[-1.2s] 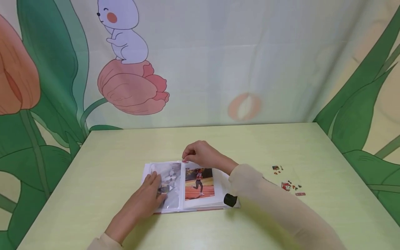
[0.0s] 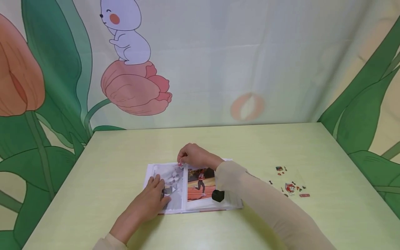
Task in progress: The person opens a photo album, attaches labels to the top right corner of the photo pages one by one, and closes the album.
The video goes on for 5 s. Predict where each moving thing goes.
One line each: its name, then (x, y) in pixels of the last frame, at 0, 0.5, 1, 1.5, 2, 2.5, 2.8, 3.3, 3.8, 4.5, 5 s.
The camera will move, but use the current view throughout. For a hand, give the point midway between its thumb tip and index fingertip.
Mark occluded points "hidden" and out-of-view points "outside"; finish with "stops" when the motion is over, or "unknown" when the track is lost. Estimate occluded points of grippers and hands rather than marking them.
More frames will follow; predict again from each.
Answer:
right hand: (178, 157) (177, 158) (177, 159) (176, 158) (177, 165) (178, 170) (178, 169) unknown

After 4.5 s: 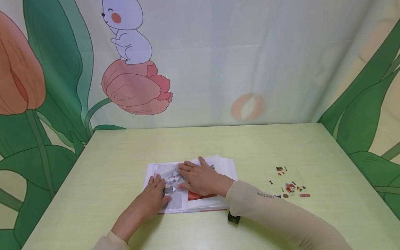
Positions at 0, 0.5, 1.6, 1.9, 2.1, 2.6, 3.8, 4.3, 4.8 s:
right hand: (177, 172) (178, 168) (180, 169) (180, 167) (182, 165) (193, 161) (234, 161) (250, 162) (265, 165)

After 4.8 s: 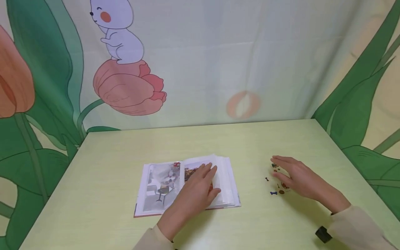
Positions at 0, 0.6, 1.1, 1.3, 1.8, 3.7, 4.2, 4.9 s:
larger red and white cartoon sticker: (284, 185) (284, 185) (284, 185) (284, 185) (285, 183) hidden (291, 183) (291, 181)
left hand: (211, 171) (232, 174) (249, 177) (253, 179) (257, 182) (256, 185) (257, 184) (255, 178)
right hand: (260, 162) (268, 169) (269, 173) stops

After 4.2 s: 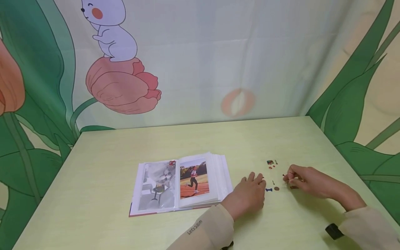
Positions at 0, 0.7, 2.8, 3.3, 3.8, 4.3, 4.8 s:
larger red and white cartoon sticker: (286, 180) (286, 177) hidden (209, 158) (206, 157) (205, 158) (205, 160)
left hand: (252, 182) (250, 176) (190, 171) (193, 173) stops

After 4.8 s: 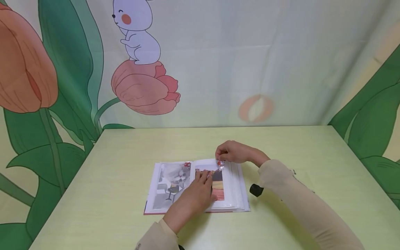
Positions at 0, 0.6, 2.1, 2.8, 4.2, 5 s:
right hand: (212, 156) (212, 156) (212, 165) (213, 169) (211, 172) (214, 167)

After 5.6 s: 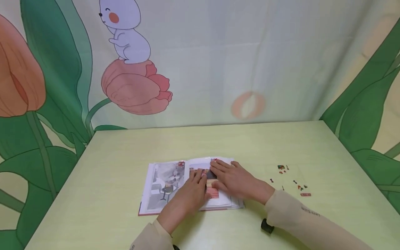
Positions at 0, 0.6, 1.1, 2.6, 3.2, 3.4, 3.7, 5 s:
left hand: (203, 178) (203, 178) (203, 178) (203, 178) (204, 177) (205, 177) (203, 176) (154, 174)
right hand: (206, 169) (210, 164) (207, 167) (209, 166) (211, 163) (216, 161) (222, 157) (226, 167)

